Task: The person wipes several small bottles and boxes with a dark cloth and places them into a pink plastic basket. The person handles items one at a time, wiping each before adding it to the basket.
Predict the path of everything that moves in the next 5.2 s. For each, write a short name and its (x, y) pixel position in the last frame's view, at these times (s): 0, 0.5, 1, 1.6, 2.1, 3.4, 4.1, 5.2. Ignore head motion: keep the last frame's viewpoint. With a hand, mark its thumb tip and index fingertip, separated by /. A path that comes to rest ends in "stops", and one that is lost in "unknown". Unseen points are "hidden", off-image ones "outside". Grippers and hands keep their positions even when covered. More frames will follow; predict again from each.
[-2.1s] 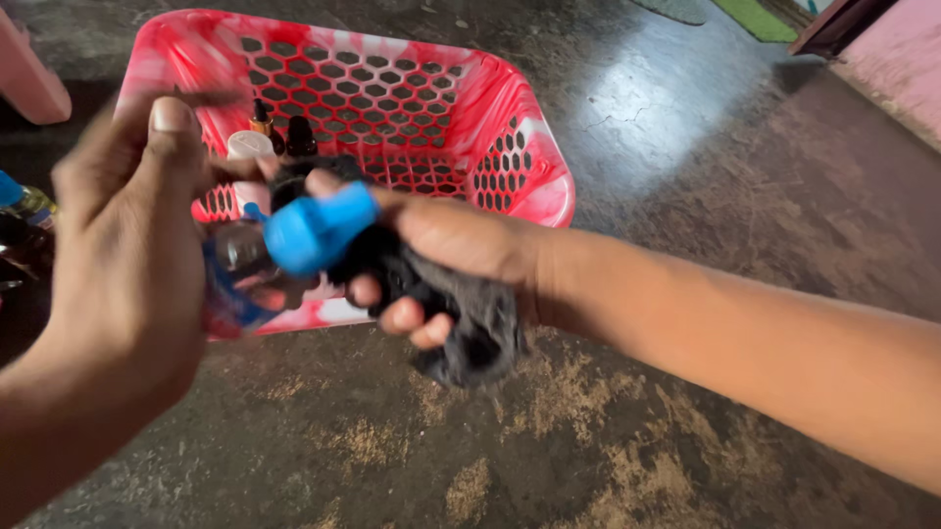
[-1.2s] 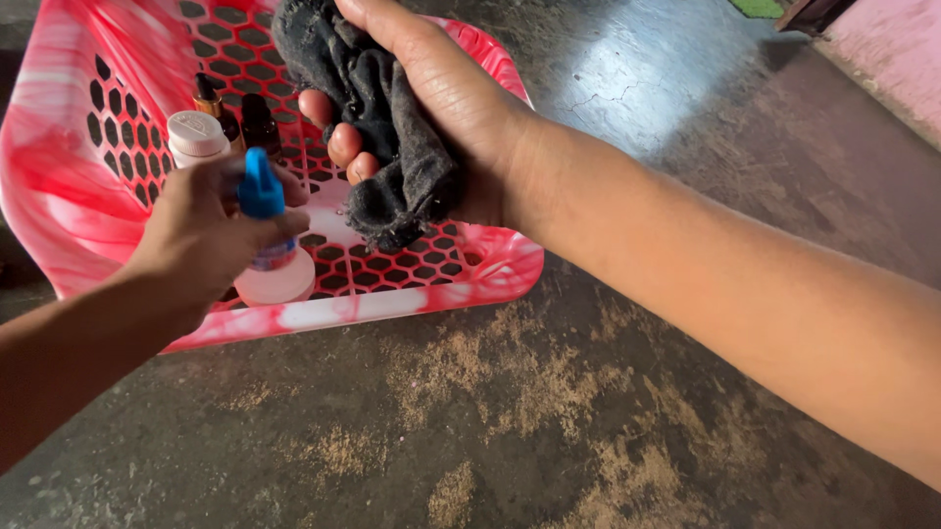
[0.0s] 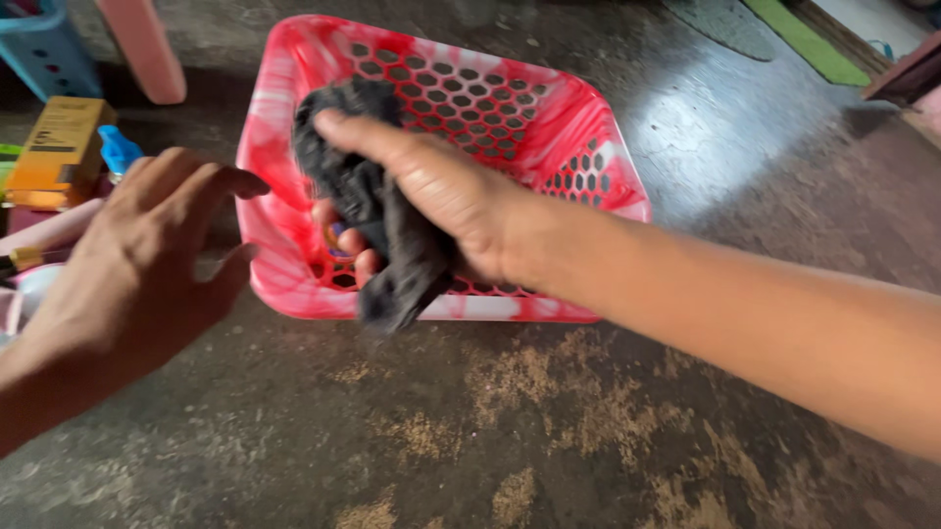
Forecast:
dark cloth: (379, 206) (76, 275) (215, 399) (232, 415) (230, 414) (286, 140) (305, 108) (225, 166)
purple tube with blue cap: hidden hidden hidden hidden hidden (339, 307) (343, 333) (268, 309)
left hand: (251, 255)/(253, 187) (93, 337)/(67, 249) (101, 348)/(102, 265) (75, 361)/(71, 281) (59, 355)/(107, 265) (225, 176)/(230, 100) (293, 117)/(377, 123) (250, 121)/(328, 135)
right hand: (328, 116)/(323, 191) (154, 304)/(124, 238) (251, 362)/(231, 357) (288, 396)/(265, 390) (289, 395)/(266, 392) (237, 273)/(289, 99) (299, 184)/(314, 137) (311, 257)/(303, 175)

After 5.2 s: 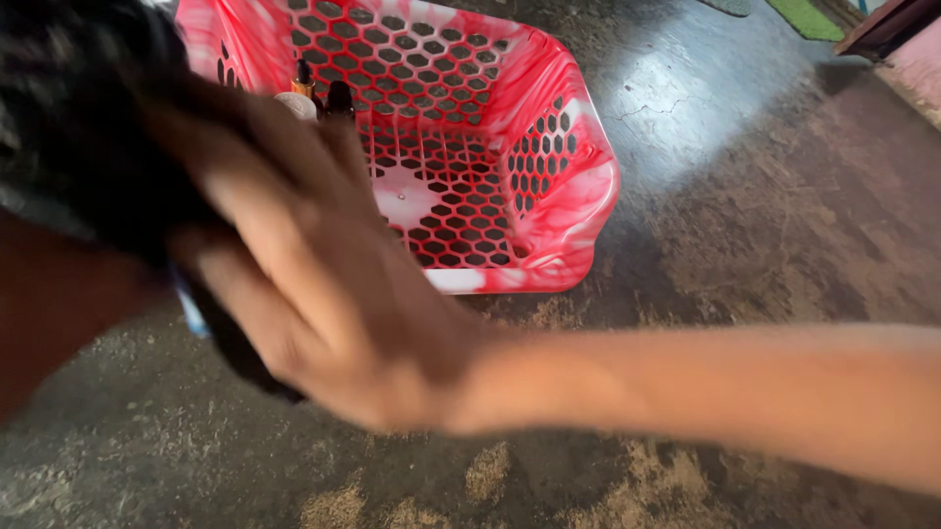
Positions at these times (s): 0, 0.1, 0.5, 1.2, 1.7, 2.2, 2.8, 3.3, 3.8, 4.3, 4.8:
dark cloth: (96, 132) (119, 99) (171, 115) (177, 104) (257, 168) (224, 125) outside (455, 191) (520, 138) (541, 144) (535, 146)
purple tube with blue cap: (191, 301) (243, 305) (204, 263) (278, 269) hidden hidden (318, 230) (508, 192) (470, 202) (507, 234) (516, 216)
left hand: (149, 81)/(254, 99) (165, 77)/(274, 106) (68, 33)/(210, 78) (180, 95)/(264, 127) (231, 112)/(284, 136) (228, 116)/(276, 139) (344, 141)/(367, 150) (447, 245)/(448, 131) (456, 197)/(447, 176) (473, 266)/(474, 240) (434, 256)/(455, 209)
right hand: (226, 242)/(205, 145) (202, 105)/(192, 29) (223, 172)/(235, 102) (198, 67)/(218, 22) (288, 118)/(298, 34) (271, 150)/(279, 58) (331, 47)/(341, 7) (442, 88)/(426, 135) (533, 113)/(553, 105) (554, 111)/(572, 116) (545, 125)/(557, 120)

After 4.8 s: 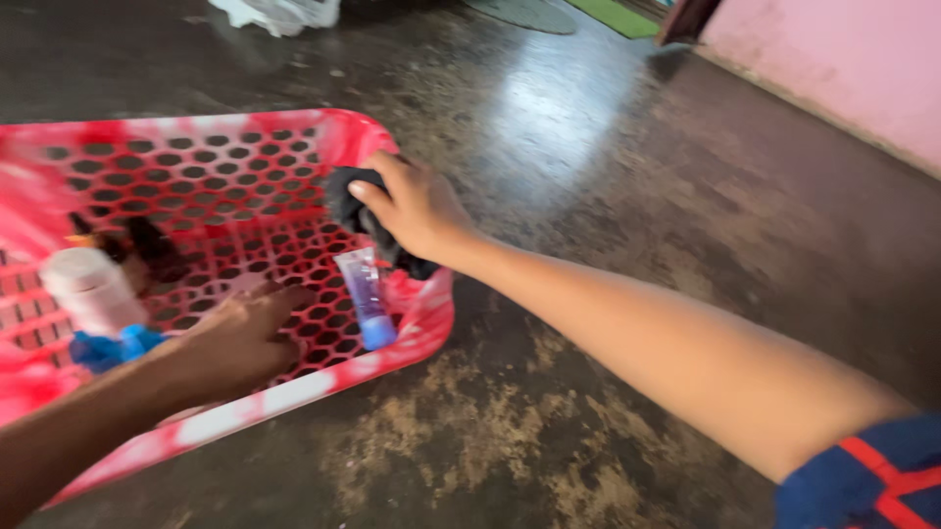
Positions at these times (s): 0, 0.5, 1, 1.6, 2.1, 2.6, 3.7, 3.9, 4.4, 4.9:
dark cloth: (357, 209) (193, 227) outside outside outside outside outside outside outside outside
left hand: (294, 347)/(308, 290) outside outside outside outside outside outside outside outside outside
right hand: (357, 187)/(373, 177) (191, 200)/(201, 175) outside outside outside outside outside outside outside outside

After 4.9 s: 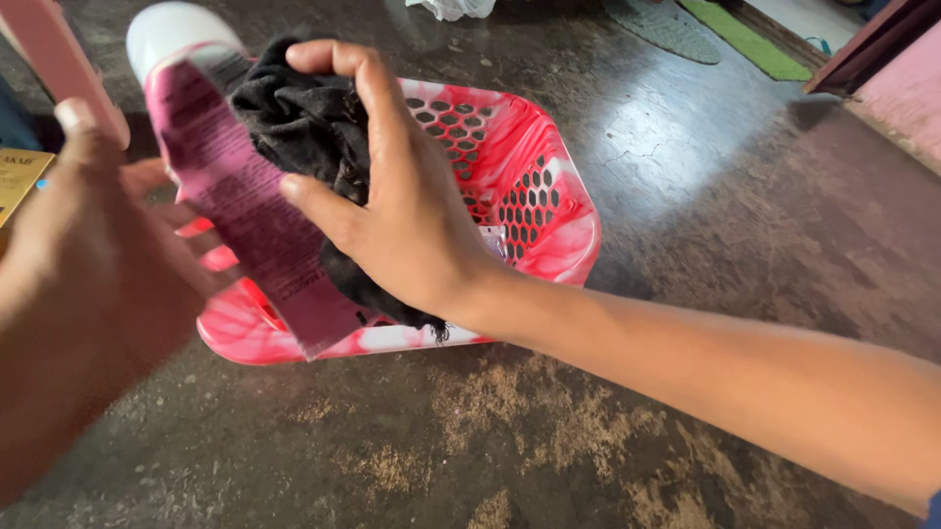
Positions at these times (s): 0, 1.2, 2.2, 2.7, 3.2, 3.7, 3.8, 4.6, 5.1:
dark cloth: (312, 140) (390, 113) (363, 123) (424, 347) (524, 224) (505, 196) (493, 202) (555, 229) (268, 181)
pink Pond's tube with white cap: (247, 198) (183, 269) (224, 364) (304, 263) (436, 142) (492, 183) (493, 176) (450, 222) (461, 220)
left hand: (70, 103)/(239, 142) (239, 192)/(261, 163) (325, 274)/(322, 251) (285, 269)/(307, 195) (395, 200)/(443, 69) (451, 239)/(484, 92) (449, 243)/(477, 99) (340, 288)/(369, 168) (104, 291)/(63, 152)
right hand: (269, 184)/(301, 78) (394, 153)/(379, 74) (345, 249)/(335, 161) (346, 160)/(321, 258) (503, 89)/(453, 121) (494, 240)/(507, 178) (494, 254)/(493, 184) (469, 234)/(464, 211) (265, 232)/(247, 162)

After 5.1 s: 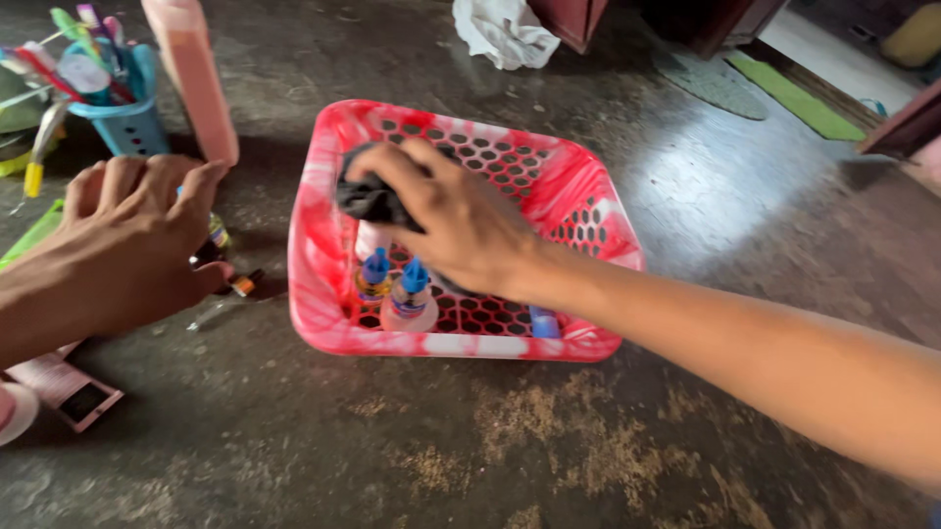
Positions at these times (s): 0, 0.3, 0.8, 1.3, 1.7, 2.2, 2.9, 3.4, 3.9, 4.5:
dark cloth: (375, 194) (183, 239) (221, 282) (262, 80) (313, 59) (413, 91) (432, 258) (360, 269) (433, 266) (529, 265)
pale pink tube with wide rose-gold cap: (62, 388) (62, 388) (12, 349) (121, 193) (295, 211) (577, 239) (369, 152) (401, 227) (424, 281) (475, 270)
left hand: (222, 276)/(212, 165) (94, 390)/(148, 343) (92, 410)/(135, 377) (136, 224)/(174, 196) (329, 123)/(386, 141) (387, 64)/(535, 120) (338, 157)/(356, 170) (302, 138)/(401, 181) (399, 275)/(378, 299) (451, 244)/(442, 238)
right hand: (366, 234)/(363, 179) (192, 276)/(159, 217) (258, 283)/(196, 273) (242, 124)/(260, 47) (383, 190)/(388, 123) (420, 73)/(404, 28) (415, 206)/(410, 168) (350, 178)/(355, 139) (419, 201)/(413, 213) (515, 213)/(497, 210)

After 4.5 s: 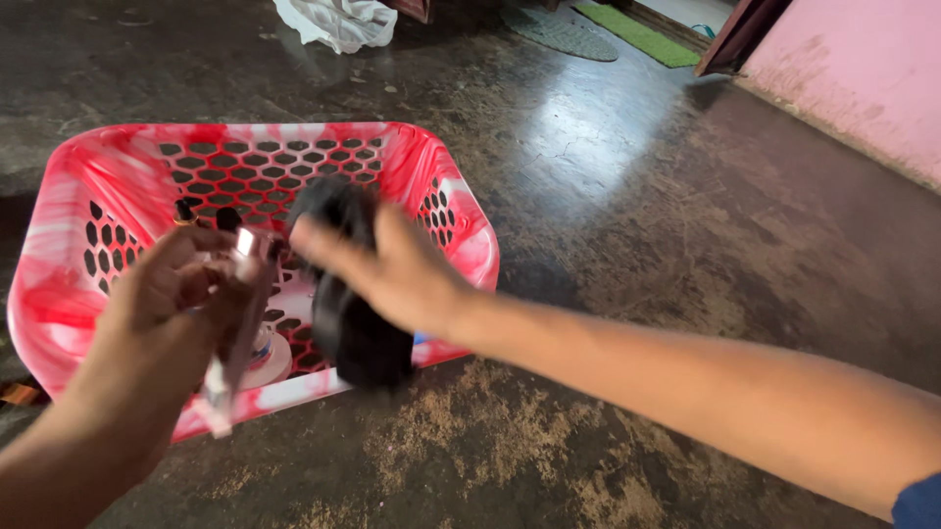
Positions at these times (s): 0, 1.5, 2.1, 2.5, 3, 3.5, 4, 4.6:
dark cloth: (350, 287) (402, 227) (401, 206) (172, 300) outside outside outside (227, 275)
pale pink tube with wide rose-gold cap: (240, 326) hidden hidden hidden hidden (404, 238) stops
left hand: (257, 281)/(250, 274) (356, 271)/(345, 229) (250, 296)/(252, 254) outside outside outside outside (51, 312)/(82, 369)
right hand: (300, 234)/(301, 227) (427, 270)/(419, 260) (415, 254)/(403, 240) (182, 305)/(89, 273) outside outside outside (154, 199)/(196, 205)

